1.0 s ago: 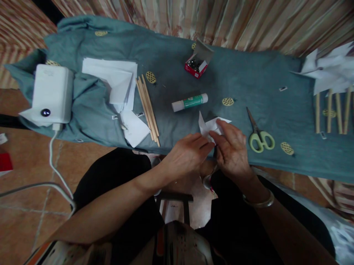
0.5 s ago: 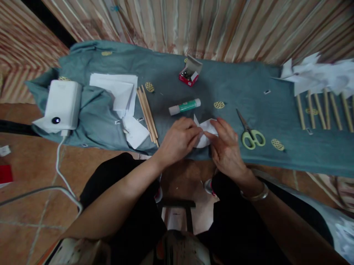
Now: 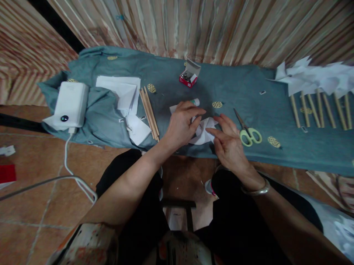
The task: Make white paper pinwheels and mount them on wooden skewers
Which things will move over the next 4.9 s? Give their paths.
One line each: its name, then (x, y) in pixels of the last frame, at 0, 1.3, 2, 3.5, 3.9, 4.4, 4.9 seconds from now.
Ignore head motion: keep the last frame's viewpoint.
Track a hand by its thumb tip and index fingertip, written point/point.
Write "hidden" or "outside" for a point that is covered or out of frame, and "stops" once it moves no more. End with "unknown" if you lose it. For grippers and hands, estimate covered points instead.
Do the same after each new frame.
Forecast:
white paper pinwheel: (204, 130) (201, 131) (203, 130) (211, 127) (209, 125) (208, 126) (207, 128)
left hand: (199, 115)/(205, 114) (193, 108)/(200, 107) (194, 127)/(195, 129) (214, 132)/(211, 128) (212, 127)/(209, 129) (211, 129)/(209, 132) (210, 130)/(209, 132)
right hand: (216, 138)/(203, 131) (213, 138)/(199, 132) (213, 135)/(211, 136) (216, 134)/(215, 134) (215, 133)/(213, 134) stops

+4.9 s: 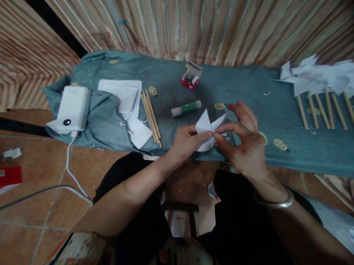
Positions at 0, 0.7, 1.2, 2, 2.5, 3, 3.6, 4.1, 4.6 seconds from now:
white paper pinwheel: (210, 130) (211, 129) (209, 123) (241, 112) (210, 103) (196, 107) (207, 106) stops
left hand: (214, 133)/(212, 135) (213, 131)/(211, 133) (207, 126)/(204, 128) (245, 112)/(240, 111) (214, 104)/(208, 107) (198, 108)/(194, 109) (207, 107)/(207, 106) (207, 109)/(206, 106) (205, 109)/(203, 109)
right hand: (216, 135)/(216, 136) (214, 133)/(217, 134) (240, 111)/(246, 95) (257, 115)/(253, 97) (205, 110)/(210, 92) (197, 108)/(203, 92) (205, 108)/(212, 98) (205, 109)/(211, 97) (202, 110)/(211, 98)

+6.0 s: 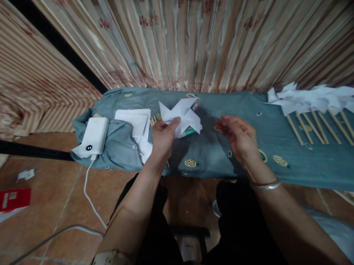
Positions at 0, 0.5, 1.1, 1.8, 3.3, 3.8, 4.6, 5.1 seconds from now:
white paper pinwheel: (180, 118) (159, 110) (158, 106) (160, 105) (180, 115) (193, 118) (197, 121) (200, 125)
left hand: (183, 117)/(180, 118) (160, 112)/(160, 111) (160, 106)/(159, 108) (160, 105)/(160, 107) (182, 114)/(180, 117) (193, 120)/(193, 120) (197, 121)/(195, 122) (200, 126)/(200, 127)
right hand: (227, 118)/(221, 119) (204, 115)/(203, 114) (191, 110)/(191, 104) (184, 110)/(183, 111) (209, 123)/(209, 126) (210, 132)/(206, 135) (215, 135)/(209, 137) (208, 130)/(208, 128)

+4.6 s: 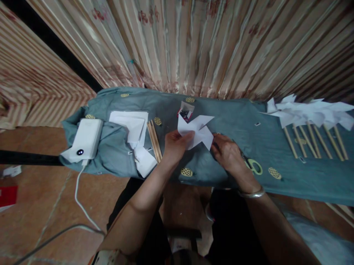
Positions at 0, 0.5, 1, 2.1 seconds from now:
white paper pinwheel: (196, 131) (199, 136) (200, 138) (200, 139)
left hand: (196, 132)/(194, 132) (200, 136)/(199, 138) (203, 139)/(202, 140) (202, 140)/(202, 140)
right hand: (213, 144)/(207, 145) (207, 142)/(207, 141) stops

